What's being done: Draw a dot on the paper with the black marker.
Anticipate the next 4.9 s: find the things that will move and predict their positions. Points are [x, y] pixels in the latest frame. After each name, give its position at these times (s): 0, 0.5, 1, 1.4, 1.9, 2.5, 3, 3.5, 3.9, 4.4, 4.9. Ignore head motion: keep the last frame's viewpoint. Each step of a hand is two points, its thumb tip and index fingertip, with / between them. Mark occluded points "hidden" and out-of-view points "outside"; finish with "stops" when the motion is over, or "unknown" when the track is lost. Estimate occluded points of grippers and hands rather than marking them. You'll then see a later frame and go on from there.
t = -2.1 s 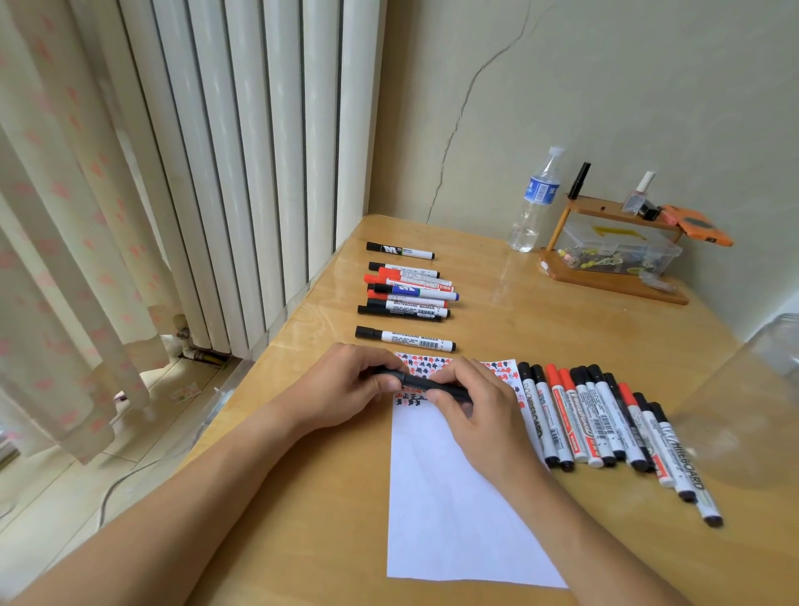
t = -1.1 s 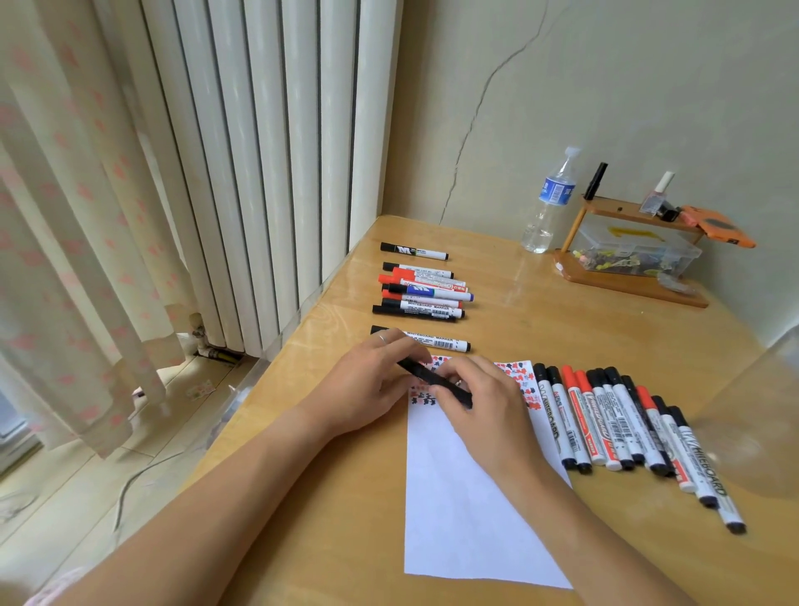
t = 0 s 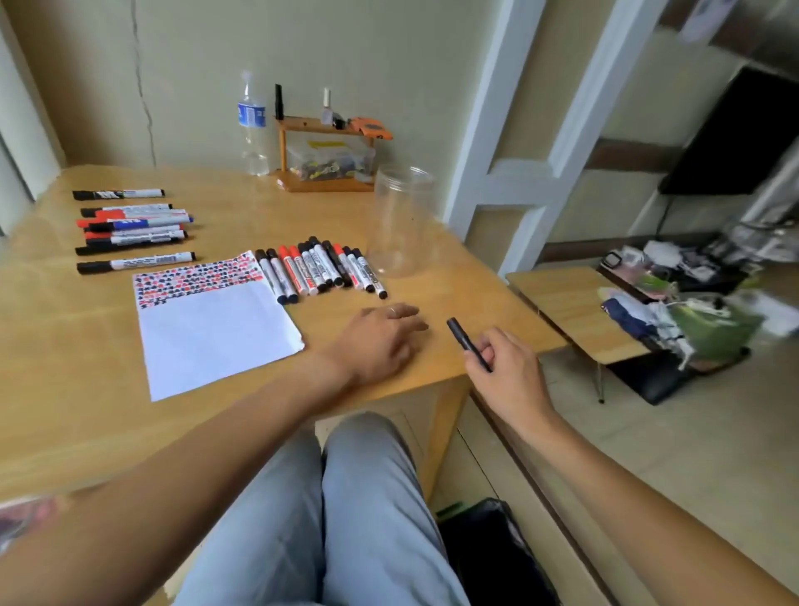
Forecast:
all-black marker: [469, 345] [513, 497] hidden hidden hidden hidden hidden hidden hidden hidden hidden
white-barrelled black marker: [137, 262] [137, 262] [137, 262] [137, 262] [137, 262] [149, 266] [168, 264] [168, 275] [169, 273] [170, 279] [171, 283]
thick black marker cap: [94, 267] [94, 267] [94, 267] [94, 267] [94, 267] [99, 269] [139, 259] [145, 268] [144, 262] [149, 270] [156, 274]
left hand: [411, 342]/[425, 321] [457, 381]/[469, 345] [459, 388]/[469, 345] [431, 366]/[440, 335] [238, 299]/[253, 280] [91, 269]/[98, 257] [131, 254]/[140, 256] [135, 253]/[142, 270] [133, 255]/[148, 260] [138, 262]/[145, 277] [141, 260]/[143, 281]
right hand: [469, 353]/[480, 357] [511, 507]/[524, 508] [512, 532]/[518, 525] [485, 420]/[485, 425] [296, 306]/[296, 310] [187, 274]/[186, 276] [160, 265]/[162, 255] [146, 271]/[165, 270] [152, 267]/[163, 268] [139, 272]/[162, 275] [148, 276]/[175, 277]

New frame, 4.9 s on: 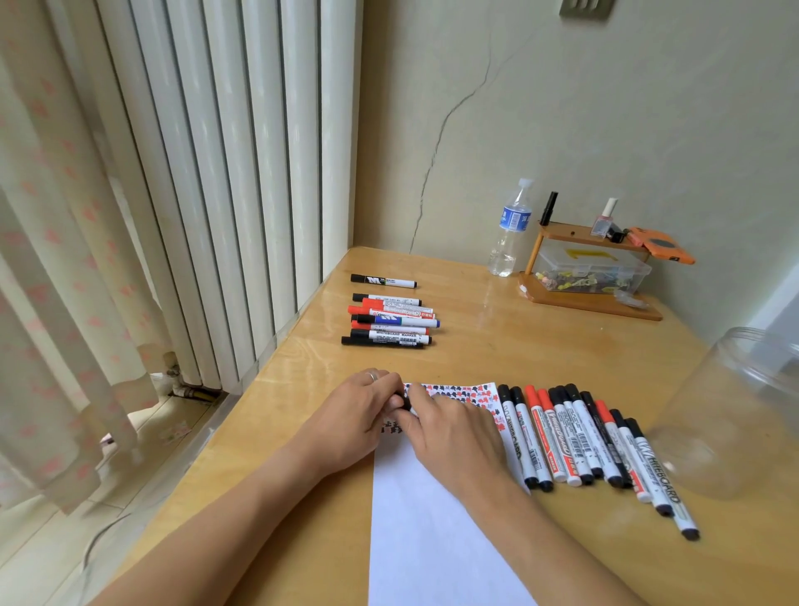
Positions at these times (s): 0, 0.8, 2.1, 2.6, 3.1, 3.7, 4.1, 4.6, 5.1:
white-barrelled black marker: [412, 409] [423, 406] [447, 400] [428, 407] [451, 383] [446, 407] stops
thick black marker cap: [404, 401] [399, 390] [393, 360] stops
left hand: [400, 389]/[391, 405] [397, 381]/[391, 392] [401, 461]/[398, 392] [395, 466]/[392, 396] [394, 456]/[393, 401] [397, 469]/[396, 396] stops
right hand: [398, 405]/[419, 407] [398, 401]/[430, 395] [449, 401]/[434, 374] [423, 403]/[413, 377] [414, 376]/[424, 389] [408, 414]/[420, 419] [407, 422]/[422, 429] stops

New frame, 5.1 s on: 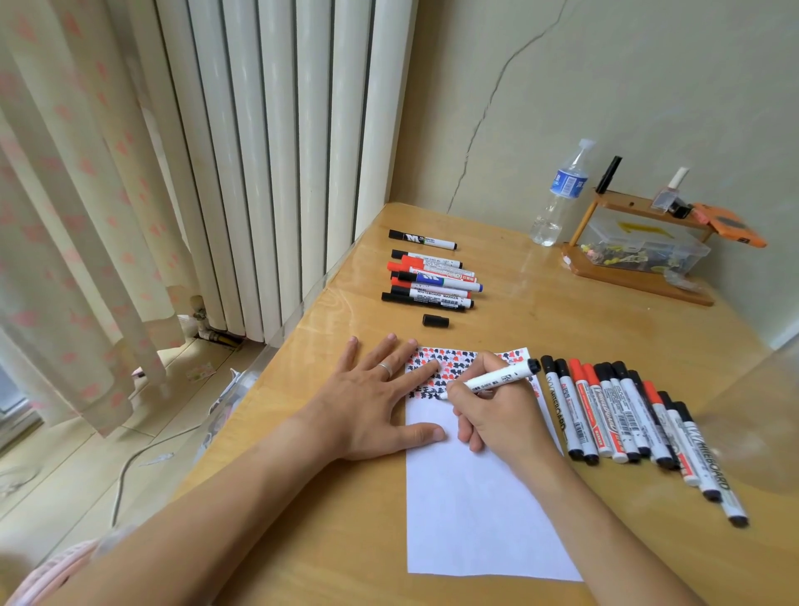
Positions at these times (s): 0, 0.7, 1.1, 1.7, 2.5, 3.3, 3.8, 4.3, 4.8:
white-barrelled black marker: [494, 377] [494, 377] [493, 378] [510, 374] [514, 373] [497, 372] [475, 374] [469, 386] [466, 393]
thick black marker cap: [436, 321] [436, 321] [436, 321] [436, 321] [435, 343] [435, 365] [424, 358] [429, 374] [430, 377]
left hand: [440, 426]/[439, 356] [439, 426]/[439, 356] [439, 425]/[440, 356] [438, 387]/[439, 353] [429, 343]/[438, 331] [434, 373]/[449, 357] [415, 353]/[428, 351] [424, 379]/[441, 365] [421, 373]/[438, 369]
right hand: [453, 384]/[464, 392] [454, 380]/[465, 388] [450, 382]/[463, 393] [464, 372]/[476, 384] [466, 370]/[479, 381] [485, 350]/[459, 360] [467, 383]/[465, 371] [458, 394]/[475, 388] [458, 385]/[468, 395]

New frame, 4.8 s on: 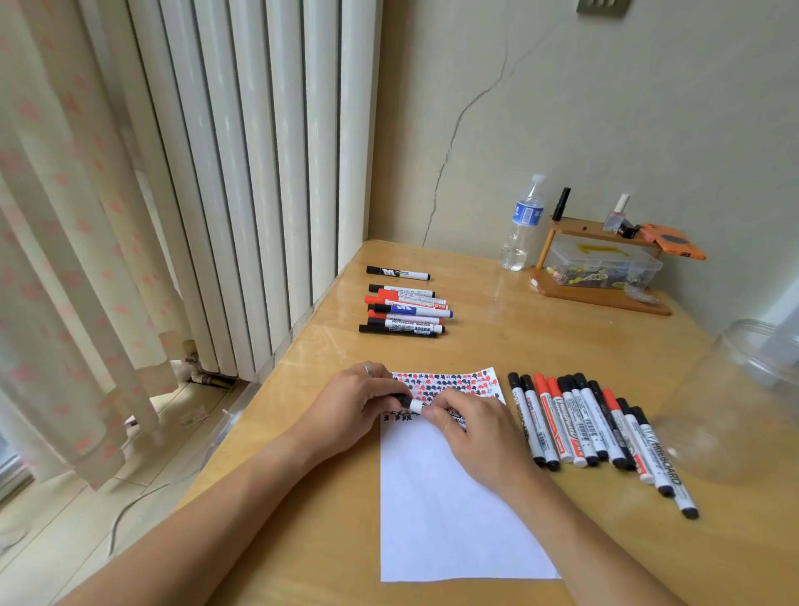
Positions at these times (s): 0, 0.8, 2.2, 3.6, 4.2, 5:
white-barrelled black marker: [431, 411] [524, 374] [616, 418] stops
thick black marker cap: [401, 400] [508, 349] [601, 380] stops
slim black marker with white label: [398, 331] [398, 331] [398, 329] [417, 382] [417, 399] [429, 403]
slim black marker cap: [371, 329] [371, 329] [370, 327] [391, 375] [404, 391] [384, 351]
left hand: [394, 396]/[410, 392] [415, 400]/[416, 373] [391, 393]/[393, 364] [386, 375]/[394, 370] [401, 381]/[390, 395] [392, 352]/[394, 344]
right hand: [426, 405]/[437, 414] [523, 377]/[525, 366] [423, 336]/[414, 338] [434, 383]/[424, 382] [410, 403]/[415, 405] [406, 397]/[434, 409]

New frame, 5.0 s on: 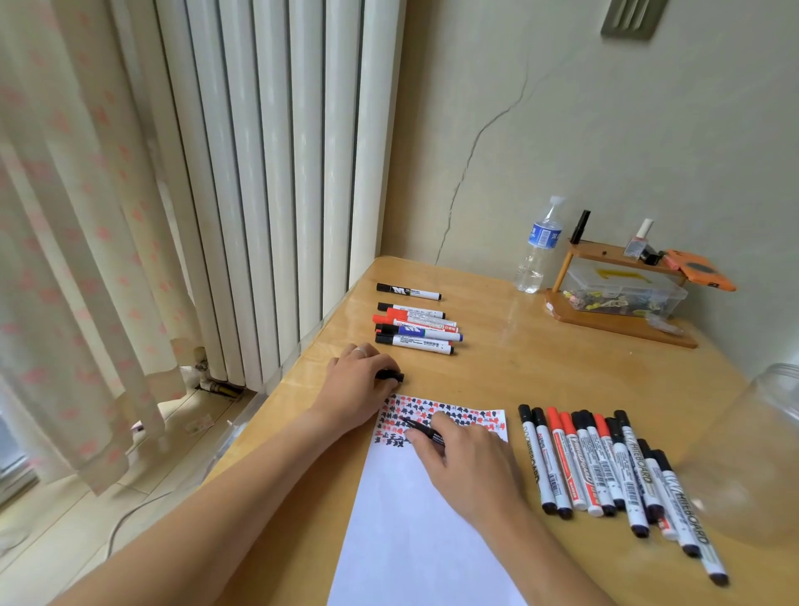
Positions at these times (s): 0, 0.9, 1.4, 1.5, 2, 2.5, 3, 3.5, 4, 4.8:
slim black marker with white label: [433, 435] [465, 409] [474, 421] [468, 425] [461, 428] stops
left hand: [397, 376]/[400, 368] [407, 459]/[407, 402] [408, 462]/[404, 404] [407, 461]/[404, 403] [406, 460]/[413, 405] [404, 459]/[413, 404] [404, 460]/[413, 404] [404, 459]/[413, 405] [402, 459]/[413, 404] [404, 452]/[412, 403]
right hand: [409, 428]/[438, 441] [477, 400]/[450, 393] [446, 403]/[441, 404] [434, 412]/[428, 408] [419, 429]/[431, 437] [417, 428]/[428, 437] [416, 426]/[428, 436] [416, 425]/[427, 436] [419, 425]/[431, 437] [431, 418]/[433, 415]

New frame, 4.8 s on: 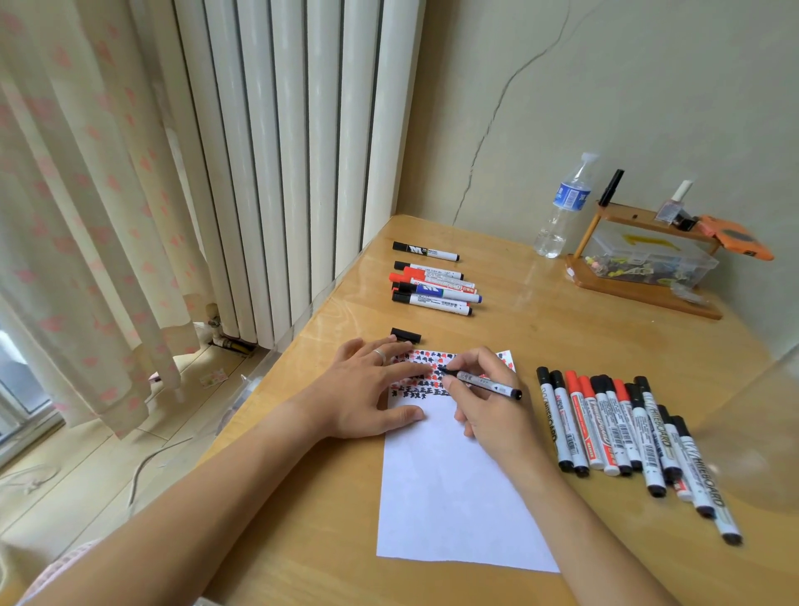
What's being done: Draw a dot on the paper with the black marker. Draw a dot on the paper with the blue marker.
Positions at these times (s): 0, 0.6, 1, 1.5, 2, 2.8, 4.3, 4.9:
slim black marker with white label: [481, 382] [481, 381] [472, 378] [464, 376] [456, 380] [459, 394] hidden hidden
slim black marker cap: [406, 335] [411, 336] [406, 346] [423, 360] [429, 365] [432, 380] hidden hidden
left hand: [422, 407]/[430, 361] [409, 332]/[413, 323] [393, 345]/[406, 339] [412, 360]/[424, 354] [417, 361]/[428, 352] [422, 374]/[432, 367] [413, 401]/[420, 356] [402, 372]/[400, 335]
right hand: [450, 376]/[453, 372] [463, 367]/[455, 359] [453, 371]/[455, 367] [447, 377]/[445, 369] [451, 382]/[447, 371] [446, 387]/[455, 397] [582, 421]/[590, 415] [504, 338]/[495, 333]

